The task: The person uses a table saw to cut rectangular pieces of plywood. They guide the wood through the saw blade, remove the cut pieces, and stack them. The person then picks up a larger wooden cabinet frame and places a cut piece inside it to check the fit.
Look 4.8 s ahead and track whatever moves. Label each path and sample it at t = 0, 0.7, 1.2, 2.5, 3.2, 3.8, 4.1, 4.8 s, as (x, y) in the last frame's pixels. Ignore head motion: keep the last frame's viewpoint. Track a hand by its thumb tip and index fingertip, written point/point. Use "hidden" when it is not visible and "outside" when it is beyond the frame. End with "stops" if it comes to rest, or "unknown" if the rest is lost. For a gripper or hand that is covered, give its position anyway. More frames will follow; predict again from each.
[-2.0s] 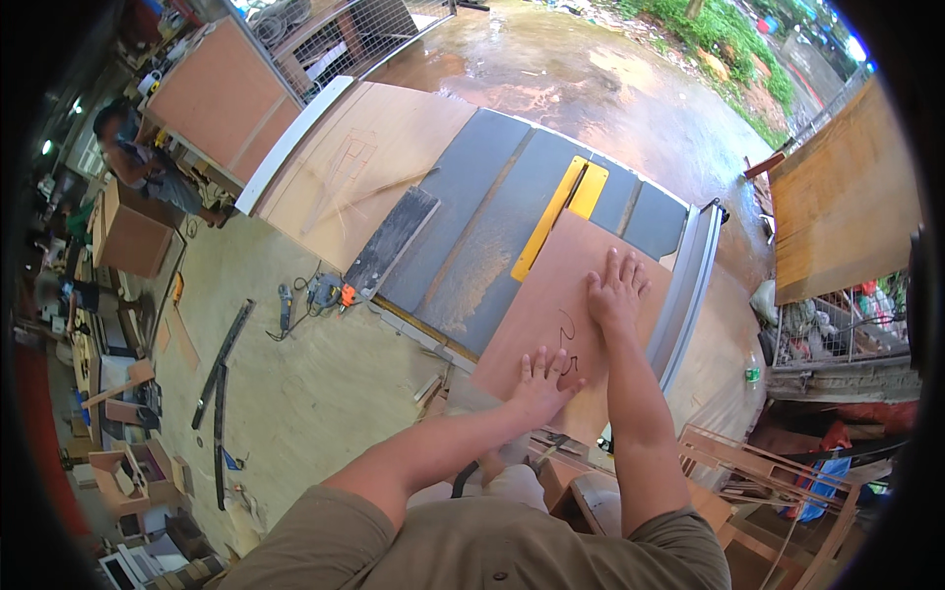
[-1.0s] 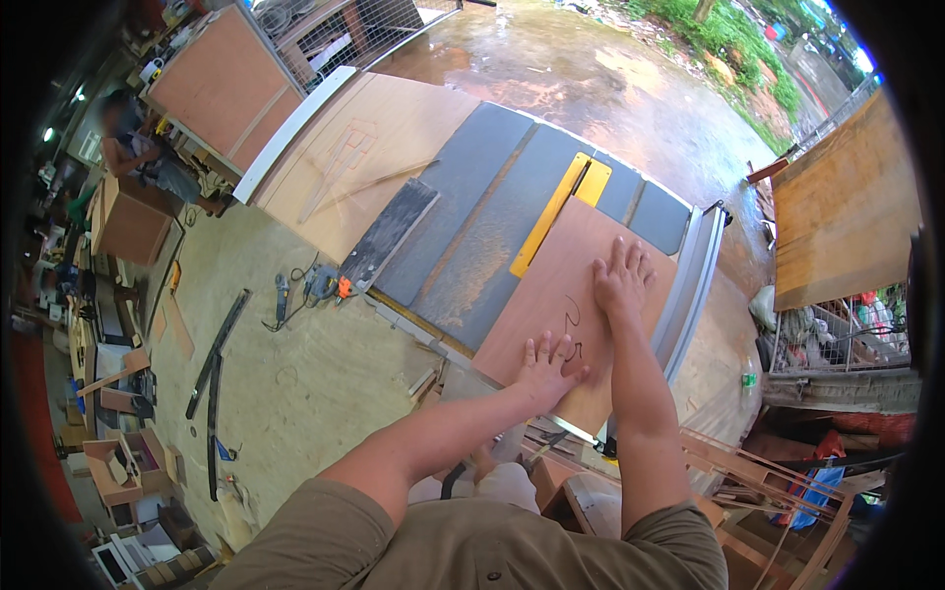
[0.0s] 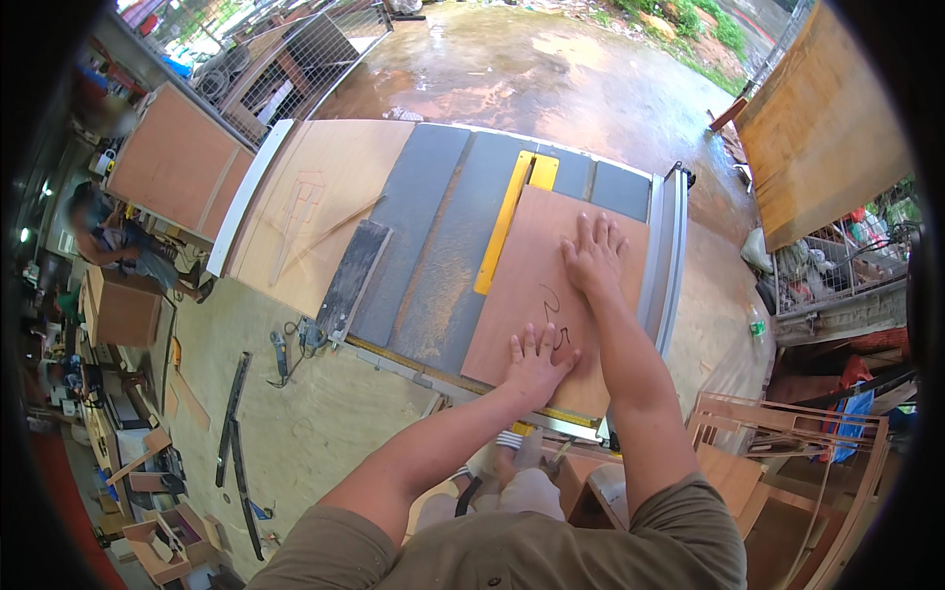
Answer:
plywood panel marked 25: (558, 295) (558, 287) (558, 281) (566, 265) (568, 249) (578, 241) (583, 239) (575, 230)
right hand: (570, 242)/(589, 216) (571, 232)/(590, 207) (571, 226)/(589, 202) (573, 209)/(591, 186) (570, 195)/(591, 173) (575, 226)/(595, 204) (593, 296)/(604, 275) (574, 313)/(578, 262)

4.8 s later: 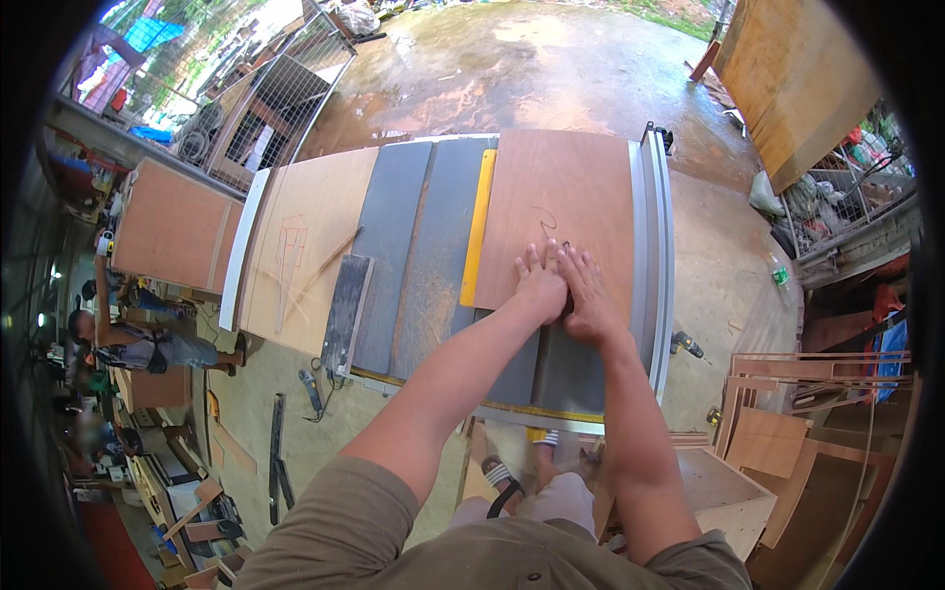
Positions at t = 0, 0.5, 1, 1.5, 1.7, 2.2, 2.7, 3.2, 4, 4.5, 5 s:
plywood panel marked 25: (555, 218) (558, 217) (558, 217) (558, 214) (558, 211) (557, 204) (558, 194) (557, 187) (559, 178) (561, 169) (560, 153)
left hand: (562, 293)/(565, 251) (543, 302)/(547, 281) (537, 304)/(537, 284) (537, 302)/(538, 280) (539, 298)/(539, 276) (540, 287)/(539, 266) (539, 277)/(539, 256) unknown
right hand: (570, 305)/(563, 252) (546, 318)/(553, 257) (551, 307)/(550, 265) (551, 302)/(550, 258) (550, 300)/(550, 256) (551, 291)/(551, 246) (553, 280)/(552, 235) (552, 273)/(552, 227) (554, 259)/(553, 216) (555, 243)/(554, 201) (555, 224)/(555, 187)

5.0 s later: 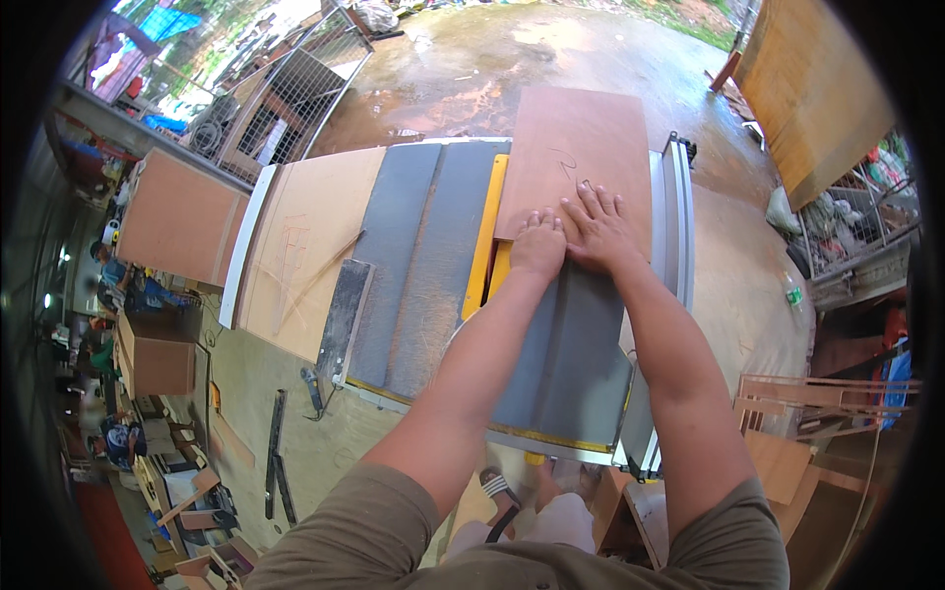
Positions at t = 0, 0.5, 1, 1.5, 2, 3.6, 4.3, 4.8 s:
plywood panel marked 25: (576, 162) (579, 146) (575, 122) (571, 131) (575, 125) hidden outside outside
left hand: (557, 236)/(555, 219) (584, 427)/(603, 407) outside/(423, 589) outside (423, 475)/(401, 462) (458, 527)/(463, 499) (432, 398)/(432, 384) (439, 362)/(432, 339)
right hand: (567, 238)/(570, 198) (574, 219)/(574, 176) (579, 185)/(573, 144) (602, 157)/(587, 145) (628, 129)/(616, 122) unknown

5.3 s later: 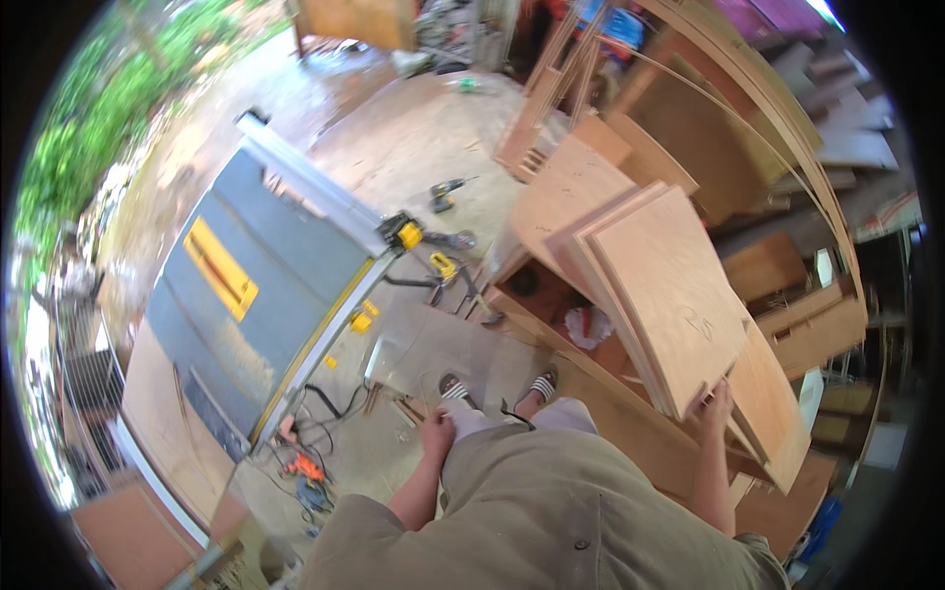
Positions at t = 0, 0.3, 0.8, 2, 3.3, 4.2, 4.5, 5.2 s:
plywood panel marked 25: (667, 292) (657, 296) (658, 291) (666, 325) (681, 281) (681, 282) (679, 282) (694, 284)
stack of plywood panels: (628, 302) (628, 302) (638, 294) (658, 327) (695, 249) (694, 252) (693, 252) (708, 250)
left hand: (448, 418)/(444, 411) (538, 292)/(530, 272) (610, 205)/(582, 209) (602, 227)/(578, 230) (613, 216)/(606, 199) (595, 209)/(592, 194) (610, 220)/(605, 202) (626, 197)/(613, 173)
right hand: (715, 385)/(717, 374) (681, 391)/(695, 375) (669, 375)/(683, 371) (722, 407)/(717, 388) (730, 353)/(738, 331) (739, 348)/(751, 325) (732, 354)/(746, 332) (741, 345)/(756, 326)

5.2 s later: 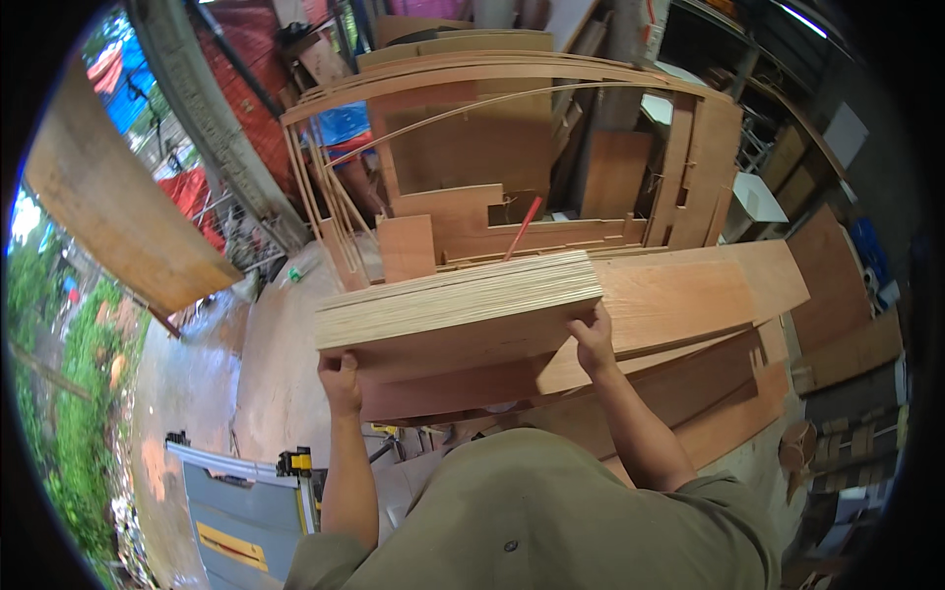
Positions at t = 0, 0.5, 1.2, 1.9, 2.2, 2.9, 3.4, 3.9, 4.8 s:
plywood panel marked 25: (465, 342) (463, 342) (469, 338) (463, 337) (466, 335) (443, 346) (452, 348) (461, 338) (513, 377)
stack of plywood panels: (458, 299) (457, 301) (458, 296) (457, 296) (460, 293) (433, 300) (445, 303) (461, 343) (506, 383)
left hand: (352, 352)/(344, 331) (347, 355)/(344, 338) (370, 342)/(356, 327) (333, 345)/(331, 324) (309, 310)/(314, 290) (332, 373)/(329, 356) (360, 371)/(359, 358) (366, 332)/(375, 334) (409, 314)/(400, 324)
right hand: (570, 323)/(572, 290) (565, 323)/(567, 289) (573, 308)/(581, 284) (556, 316)/(557, 285) (549, 317)/(555, 285) (532, 331)/(536, 293) (550, 323)/(551, 291) (558, 311)/(555, 311) (622, 383)/(605, 381)

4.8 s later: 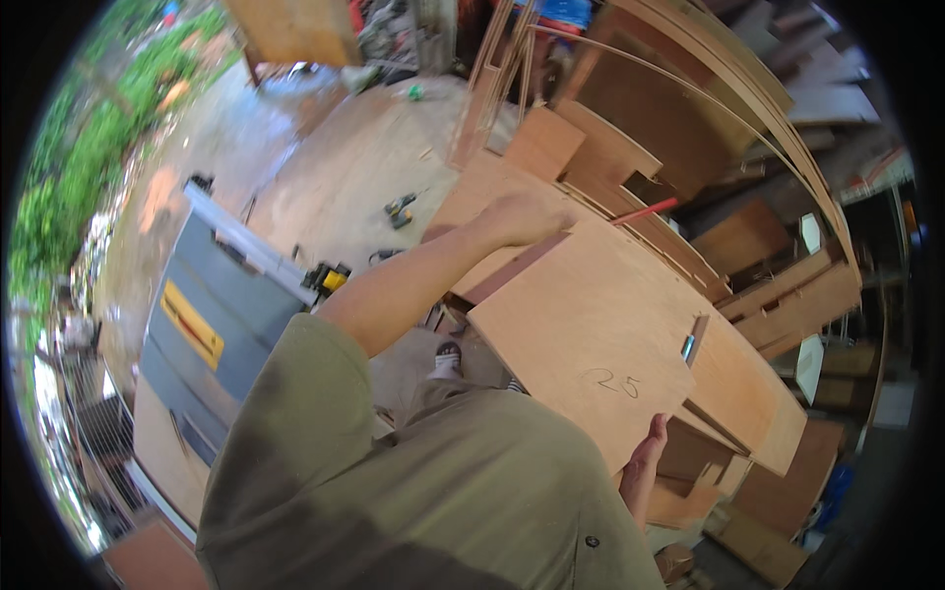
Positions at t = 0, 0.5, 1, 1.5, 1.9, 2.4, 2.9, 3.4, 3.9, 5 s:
plywood panel marked 25: (583, 336) (597, 320) (623, 314) (637, 304) (638, 311) (635, 307) (618, 311) (602, 303) stops
stack of plywood panels: (573, 336) (571, 329) (600, 316) (614, 308) (615, 315) (614, 312) (604, 310) (595, 303) (596, 301) (604, 305)
left hand: (575, 224)/(546, 221) (507, 366)/(490, 341) (572, 322)/(546, 286) (602, 215)/(588, 196) (595, 217)/(589, 211) (567, 211)/(588, 202) (550, 210)/(573, 196) (540, 183)/(555, 181) (527, 349)/(517, 331) (538, 374)/(524, 367)
right hand: (663, 415)/(648, 400) (656, 410)/(644, 393) (657, 411)/(648, 396) (654, 406)/(636, 390) (660, 411)/(642, 394) (656, 410)/(638, 396) (631, 408)/(613, 384) (621, 401)/(604, 386) (632, 399)/(638, 391) (642, 389)/(656, 363)

